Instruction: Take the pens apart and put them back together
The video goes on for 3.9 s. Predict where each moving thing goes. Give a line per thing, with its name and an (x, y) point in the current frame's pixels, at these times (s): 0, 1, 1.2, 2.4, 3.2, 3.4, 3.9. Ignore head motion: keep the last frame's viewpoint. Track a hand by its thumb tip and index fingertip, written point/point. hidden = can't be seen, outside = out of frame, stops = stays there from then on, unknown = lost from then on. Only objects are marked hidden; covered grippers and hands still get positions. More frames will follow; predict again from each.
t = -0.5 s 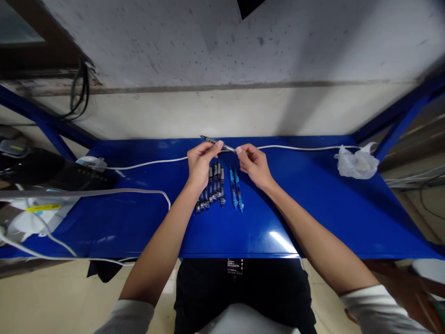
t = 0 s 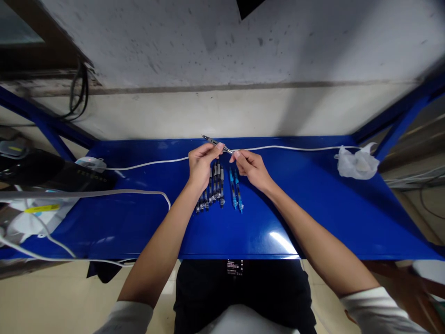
black gel pen: (220, 146) (221, 147) (226, 148) (267, 162) (288, 182) (286, 192) (286, 192)
left hand: (223, 144)/(222, 152) (227, 147)/(228, 146) (229, 149)/(230, 147) (195, 193)/(196, 185) stops
right hand: (236, 152)/(232, 163) (238, 153)/(234, 163) (239, 153)/(234, 161) (277, 139)/(277, 156) (276, 194)/(272, 181) (273, 204)/(270, 186) (273, 203)/(271, 187)

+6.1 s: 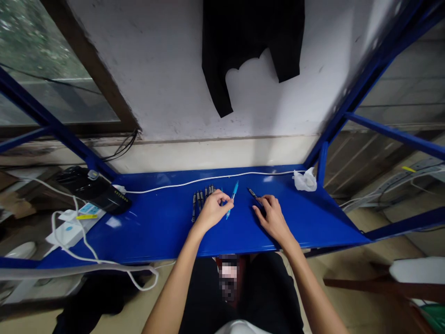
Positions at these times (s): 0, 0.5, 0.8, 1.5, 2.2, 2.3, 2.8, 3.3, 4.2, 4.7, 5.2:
blue gel pen: (232, 199) (233, 181) (230, 179) (222, 179) (222, 184) (222, 183) (223, 182) (222, 181) (219, 180) (219, 181) (214, 179)
left hand: (233, 201)/(230, 206) (231, 186)/(229, 190) (226, 185)/(226, 179) (220, 177)/(224, 173) (222, 180)/(219, 181) (222, 180)/(219, 177) (221, 179)/(219, 174) (221, 179)/(220, 173) (218, 177)/(216, 174) (217, 177)/(215, 178) (208, 172)/(206, 181)
right hand: (256, 207)/(256, 199) (234, 182)/(231, 184) (226, 176)/(224, 181) (221, 183)/(217, 184) (220, 187)/(219, 191) (220, 187)/(220, 191) (220, 185)/(222, 191) (221, 185)/(221, 189) stops

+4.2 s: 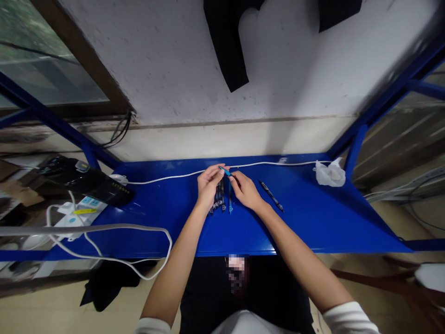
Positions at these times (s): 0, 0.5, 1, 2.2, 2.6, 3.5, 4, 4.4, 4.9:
left hand: (226, 170)/(224, 165) (225, 170)/(222, 170) (214, 164)/(212, 173) (229, 170)/(229, 169) (232, 173)/(230, 169) (231, 173)/(227, 168) stops

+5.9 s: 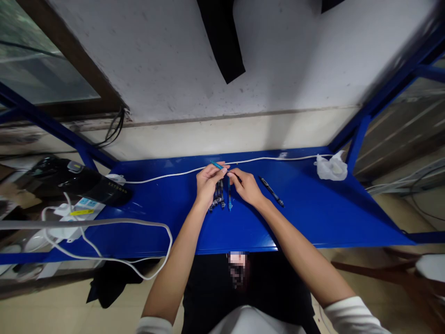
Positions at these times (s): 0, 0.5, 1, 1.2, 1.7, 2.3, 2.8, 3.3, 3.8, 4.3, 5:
blue gel pen: (222, 168) (223, 168) (247, 167) (254, 177) (261, 177) (267, 163) (265, 174) (269, 175) (268, 178) stops
black gel pen: hidden hidden hidden hidden hidden hidden hidden (197, 192) (195, 192) (199, 201) (210, 191)
left hand: (228, 169)/(225, 164) (226, 169)/(225, 164) (212, 161)/(217, 160) (206, 159)/(213, 161) (207, 161)/(213, 163) (226, 174)/(226, 175) (218, 175)/(219, 174) (200, 195)/(197, 197) (195, 197)/(194, 199) (201, 203)/(203, 197) (217, 195)/(214, 188)
right hand: (229, 174)/(227, 179) (228, 173)/(233, 180) (256, 152)/(254, 161) (266, 152)/(264, 167) (276, 156)/(274, 171) (281, 153)/(270, 162) (262, 188)/(259, 177) (264, 187)/(264, 181) (265, 186)/(268, 185) (262, 193)/(271, 195) (235, 195)/(234, 185)

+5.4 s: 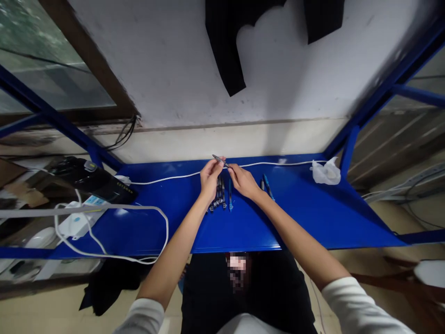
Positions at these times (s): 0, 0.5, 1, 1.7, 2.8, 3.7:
left hand: (224, 164)/(223, 160) (222, 161)/(226, 158) (223, 162)/(223, 164) (229, 168)/(224, 160) (231, 169)/(228, 169) (230, 162)/(226, 173)

